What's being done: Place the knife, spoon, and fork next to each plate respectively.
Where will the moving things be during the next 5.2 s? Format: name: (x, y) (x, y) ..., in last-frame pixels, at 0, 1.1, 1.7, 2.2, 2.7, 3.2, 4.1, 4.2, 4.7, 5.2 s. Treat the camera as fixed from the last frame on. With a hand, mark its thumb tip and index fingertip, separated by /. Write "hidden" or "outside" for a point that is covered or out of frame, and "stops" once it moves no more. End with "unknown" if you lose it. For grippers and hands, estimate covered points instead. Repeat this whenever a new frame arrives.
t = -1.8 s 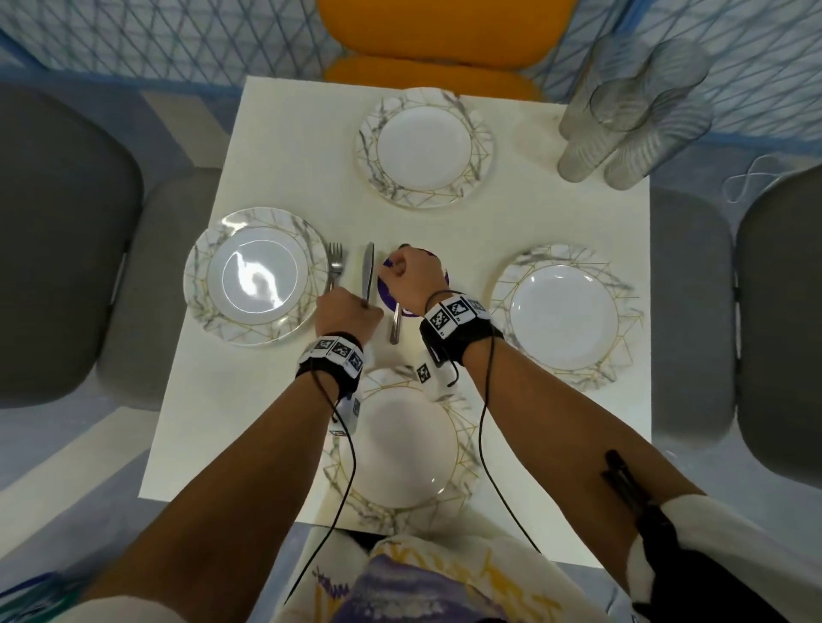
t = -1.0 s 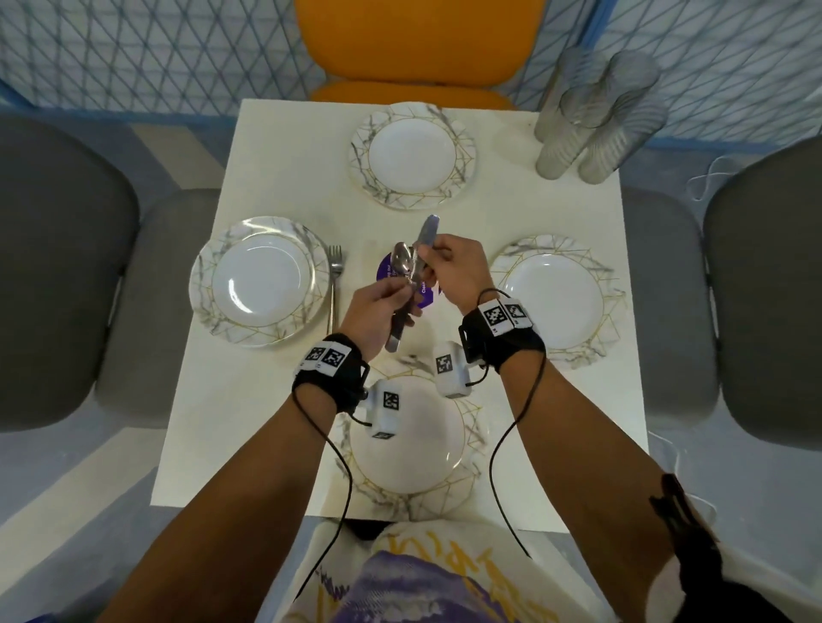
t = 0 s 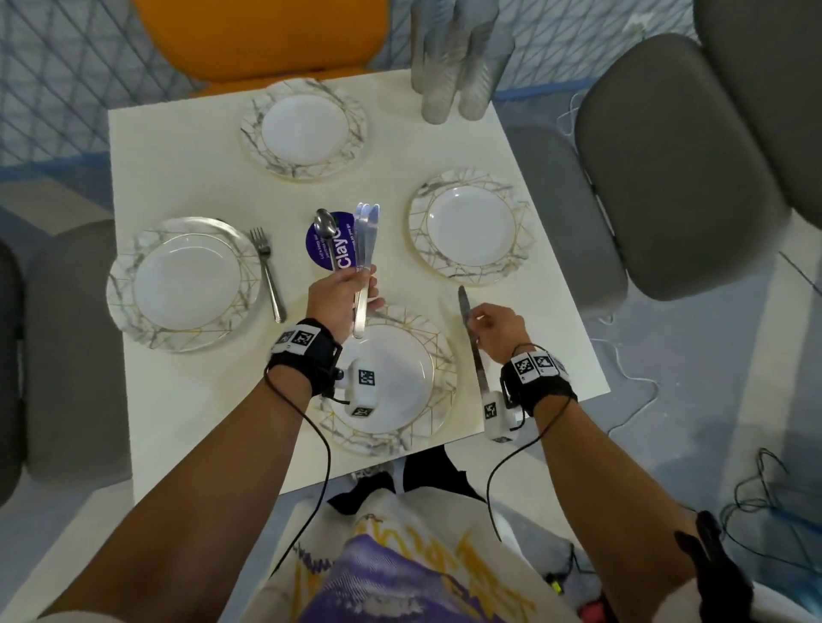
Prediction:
silver table knife: hidden hidden hidden (391, 235) (418, 211) (443, 199) (451, 165) stops
silver table knife: (362, 270) (368, 266) (368, 268) (381, 235) (369, 208) (374, 175) (395, 155) (394, 159) stops
left hand: (369, 276)/(375, 278) (376, 270)/(379, 272) (374, 271)/(378, 273) (398, 241)/(396, 244) (381, 187)/(384, 193) (388, 153)/(392, 157) (403, 161)/(405, 164) (404, 166)/(403, 169) (398, 163)/(393, 177) (403, 164)/(399, 178)
right hand: (472, 322)/(467, 326) (473, 326)/(475, 345) (477, 337)/(472, 348) (419, 264)/(426, 266) (438, 238)/(433, 246) (469, 216)/(464, 222) (482, 154)/(485, 152) stops

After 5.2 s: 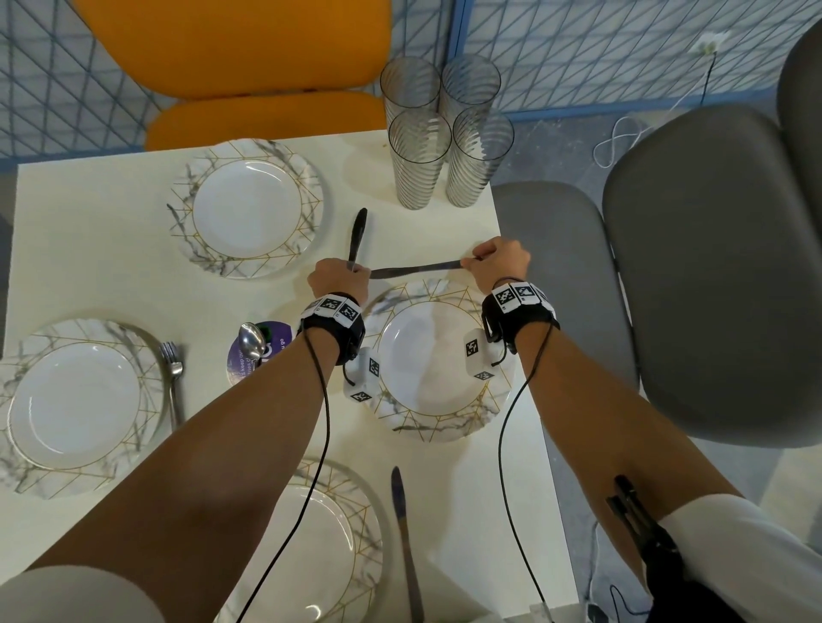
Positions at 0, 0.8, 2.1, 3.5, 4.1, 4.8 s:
silver table knife: hidden (300, 315) (50, 403) (123, 279) (140, 252) (129, 243)
silver table knife: (352, 261) (291, 317) outside (95, 265) (137, 259) (76, 265)
left hand: (361, 263)/(357, 277) (299, 327)/(309, 334) (25, 383)/(32, 368) (117, 269)/(113, 263) (137, 260)/(140, 258) (76, 263)/(84, 264)
right hand: (465, 258)/(475, 254) (319, 256)/(322, 257) (68, 465)/(93, 442) (119, 289)/(122, 254) (134, 269)/(150, 263) (149, 289)/(136, 256)

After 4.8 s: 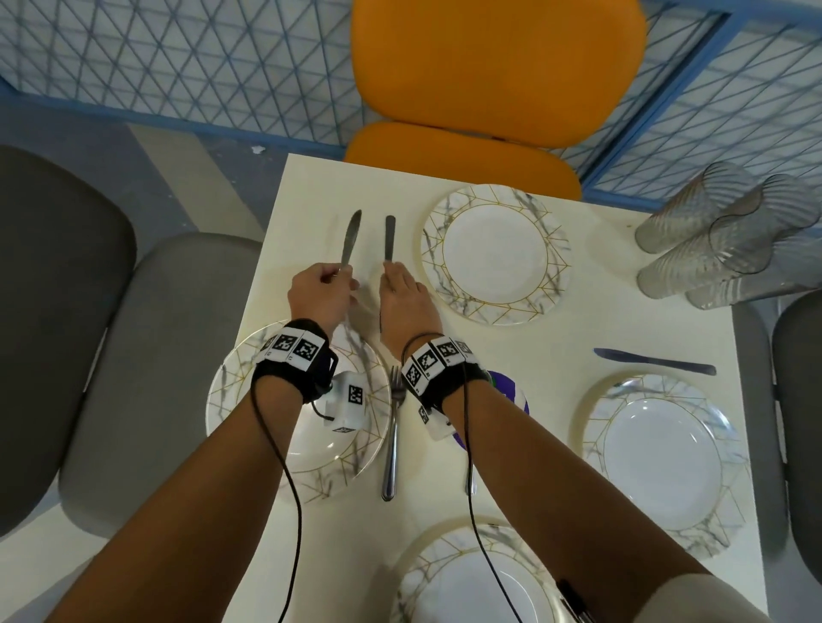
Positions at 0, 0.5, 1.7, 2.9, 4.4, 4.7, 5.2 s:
silver table knife: (388, 258) (398, 236) (403, 240) stops
silver table knife: (343, 267) (338, 278) (338, 281) (360, 304) (270, 528) (279, 516) (279, 518)
left hand: (344, 266)/(349, 268) (339, 287)/(342, 286) (339, 290)/(345, 287) (355, 316)/(370, 303) (218, 509)/(201, 512) (224, 505)/(205, 505) (227, 505)/(206, 510)
right hand: (392, 306)/(386, 271) (391, 288)/(394, 256) (401, 291)/(404, 269) (396, 248)/(397, 238) (349, 521)/(363, 518) (353, 514)/(369, 504) (340, 518)/(365, 511)

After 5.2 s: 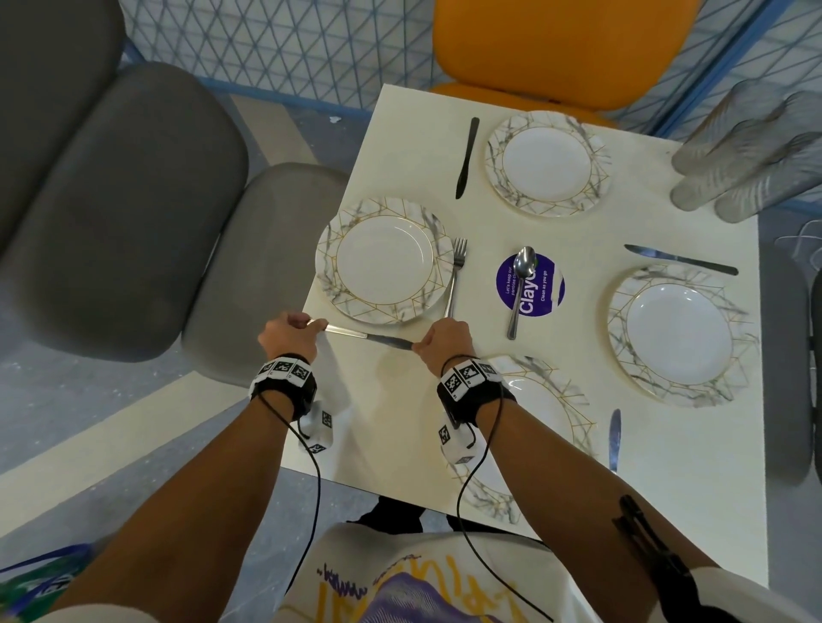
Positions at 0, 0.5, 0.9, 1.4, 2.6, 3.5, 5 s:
silver spoon: hidden hidden hidden hidden (588, 344) (647, 472) hidden
silver spoon: (519, 290) (519, 290) (519, 290) (525, 280) (570, 343) (591, 387) (610, 354)
left hand: (327, 320)/(312, 322) (354, 279)/(352, 285) (499, 264)/(497, 267) (516, 296)/(511, 290) (564, 337)/(566, 332) (586, 378)/(584, 373) (616, 341)/(605, 336)
right hand: (407, 345)/(426, 347) (441, 321)/(444, 327) (541, 257)/(540, 253) (533, 258)/(533, 257) (609, 324)/(610, 322) (676, 453)/(664, 447) (614, 374)/(615, 381)

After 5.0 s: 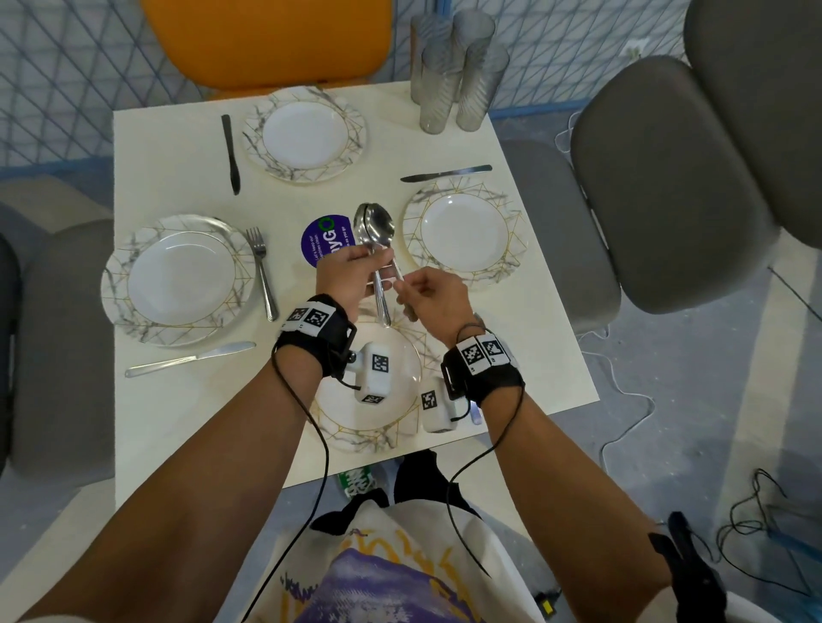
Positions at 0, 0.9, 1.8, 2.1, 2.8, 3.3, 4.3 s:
silver spoon: (392, 259) (429, 197) (438, 162) (437, 167) (442, 159) stops
silver spoon: hidden hidden hidden hidden hidden (339, 125) (173, 144)
silver spoon: (375, 266) (351, 188) (381, 148) (383, 151) (376, 130) (337, 140) (119, 125)
left hand: (388, 255)/(385, 256) (374, 194)/(374, 199) (397, 155)/(395, 168) (400, 159)/(397, 172) (381, 137)/(396, 144) (344, 136)/(356, 143) (153, 119)/(144, 116)
right hand: (397, 282)/(403, 287) (471, 194)/(466, 190) (470, 147)/(472, 147) (471, 157)/(470, 160) (448, 123)/(444, 123) (341, 107)/(347, 105) (187, 188)/(201, 166)

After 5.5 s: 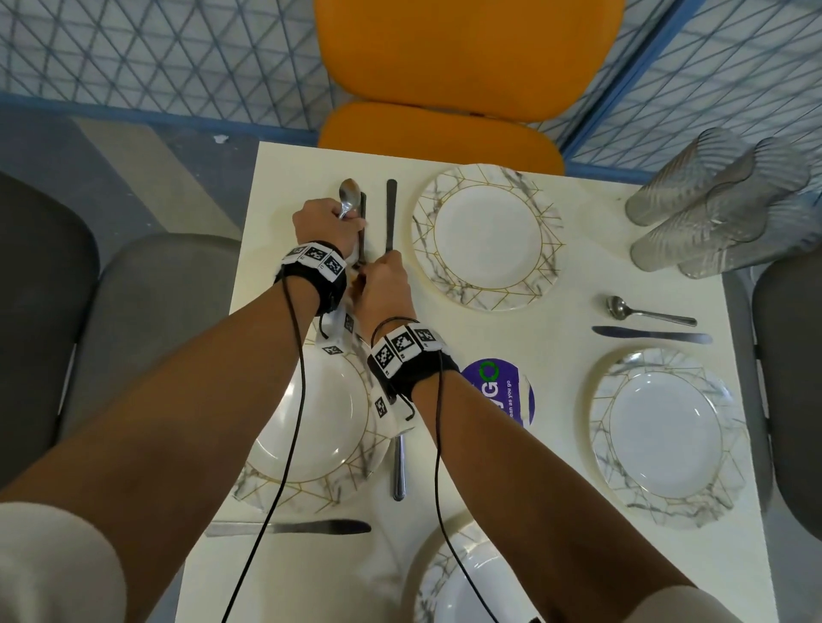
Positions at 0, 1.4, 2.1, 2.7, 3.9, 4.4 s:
silver spoon: (344, 214) (395, 439) outside outside outside outside
left hand: (366, 222)/(354, 224) (389, 341)/(396, 327) (296, 580)/(276, 566) (238, 555)/(227, 553) (313, 499)/(310, 498) (411, 471)/(408, 454)
right hand: (359, 288)/(367, 282) (423, 297)/(419, 298) (415, 561)/(416, 557) (355, 571)/(359, 569) (409, 496)/(403, 495) (434, 386)/(425, 374)

